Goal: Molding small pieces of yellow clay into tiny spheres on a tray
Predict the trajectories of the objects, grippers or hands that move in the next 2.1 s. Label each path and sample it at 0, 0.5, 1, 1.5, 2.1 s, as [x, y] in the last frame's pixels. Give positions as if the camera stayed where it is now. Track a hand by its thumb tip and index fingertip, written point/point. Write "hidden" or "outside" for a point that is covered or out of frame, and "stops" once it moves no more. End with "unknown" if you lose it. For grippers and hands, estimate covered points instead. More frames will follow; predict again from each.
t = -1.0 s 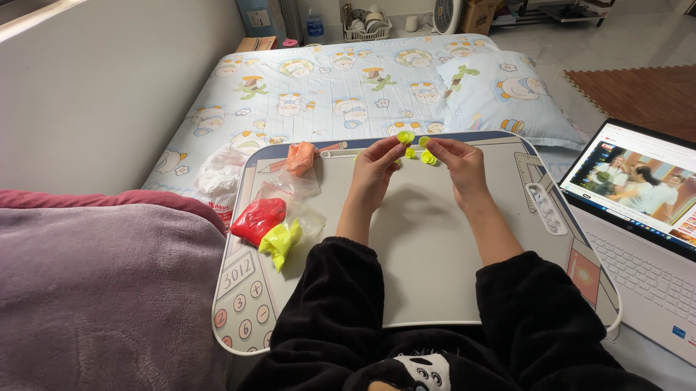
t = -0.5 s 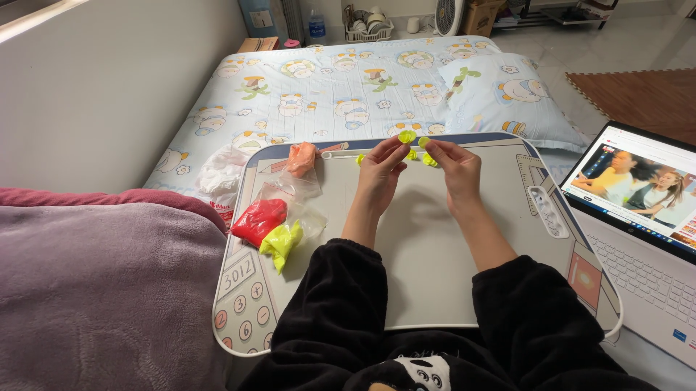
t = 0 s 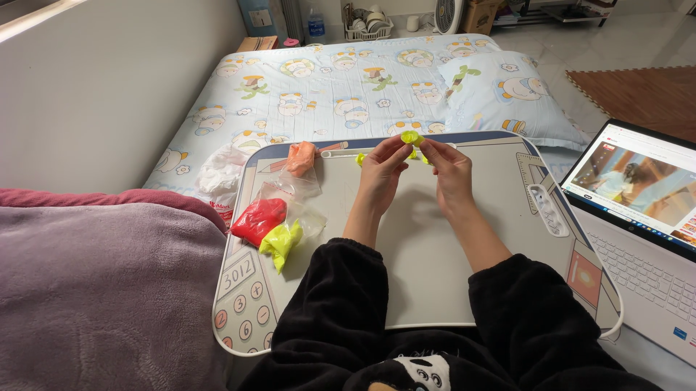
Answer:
yellow clay flower: [409, 137] [410, 139] [410, 139] [409, 141] [412, 185]
left hand: [406, 148]/[405, 137] [407, 148]/[405, 137] [408, 150]/[406, 138] [407, 152]/[403, 139] [407, 191]/[406, 178]
right hand: [426, 146]/[424, 142] [424, 147]/[421, 144] [423, 150]/[420, 145] [425, 150]/[419, 147] [465, 133]/[458, 131]

